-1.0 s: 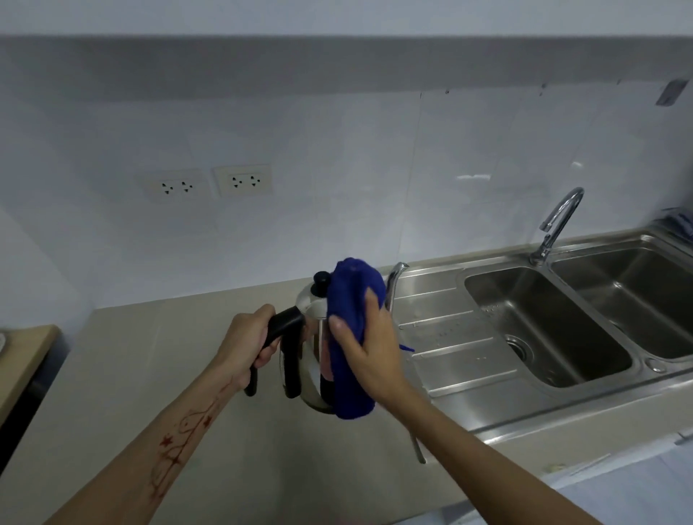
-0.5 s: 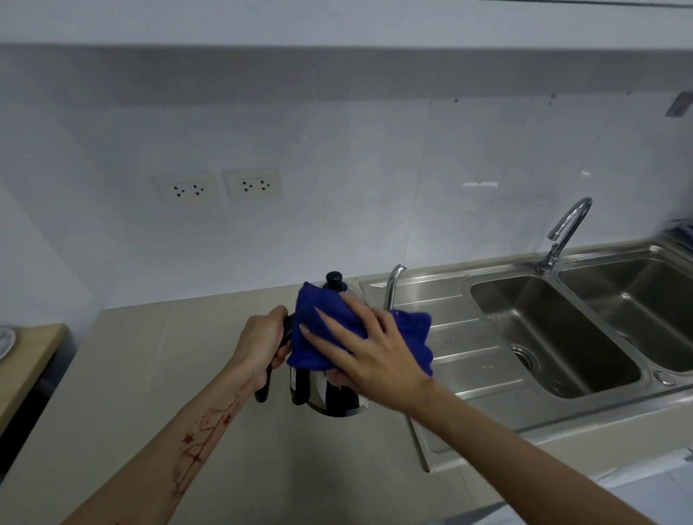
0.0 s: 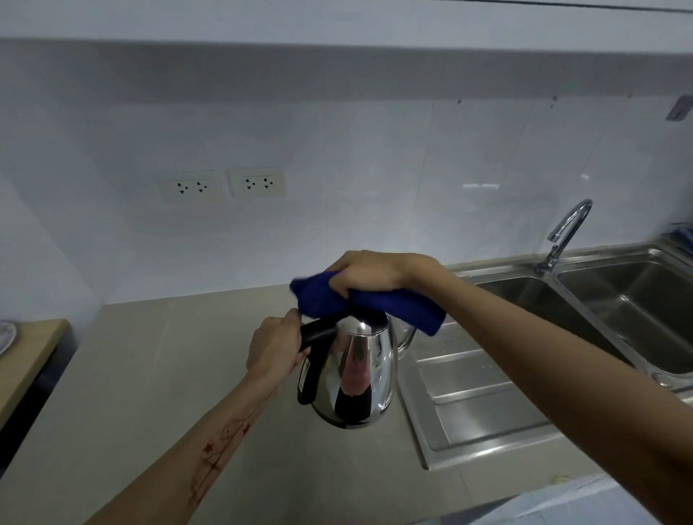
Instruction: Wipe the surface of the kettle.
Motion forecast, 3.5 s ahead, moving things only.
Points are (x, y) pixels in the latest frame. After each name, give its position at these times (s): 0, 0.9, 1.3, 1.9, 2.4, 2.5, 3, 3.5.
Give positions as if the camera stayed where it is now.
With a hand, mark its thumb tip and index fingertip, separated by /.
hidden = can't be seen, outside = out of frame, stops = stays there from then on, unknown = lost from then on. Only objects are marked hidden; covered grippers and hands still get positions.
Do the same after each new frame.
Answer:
stainless steel gooseneck kettle: (354, 366) (338, 333) (314, 338) (309, 370) (297, 348) (295, 338) (288, 285) (288, 286)
blue cloth: (368, 300) (378, 338) (381, 368) (383, 467) (389, 474) stops
left hand: (295, 318)/(305, 341) (280, 297)/(274, 318) (251, 314)/(253, 334) (252, 349)/(257, 368) (245, 330)/(249, 346) (246, 316)/(249, 332) (253, 250)/(256, 271) (250, 255)/(256, 273)
right hand: (340, 297)/(335, 305) (369, 333)/(373, 302) (377, 370)/(371, 339) (350, 434)/(366, 406) (349, 358)/(359, 335) (334, 343)/(341, 322) (319, 281)/(318, 282) (320, 282)/(317, 280)

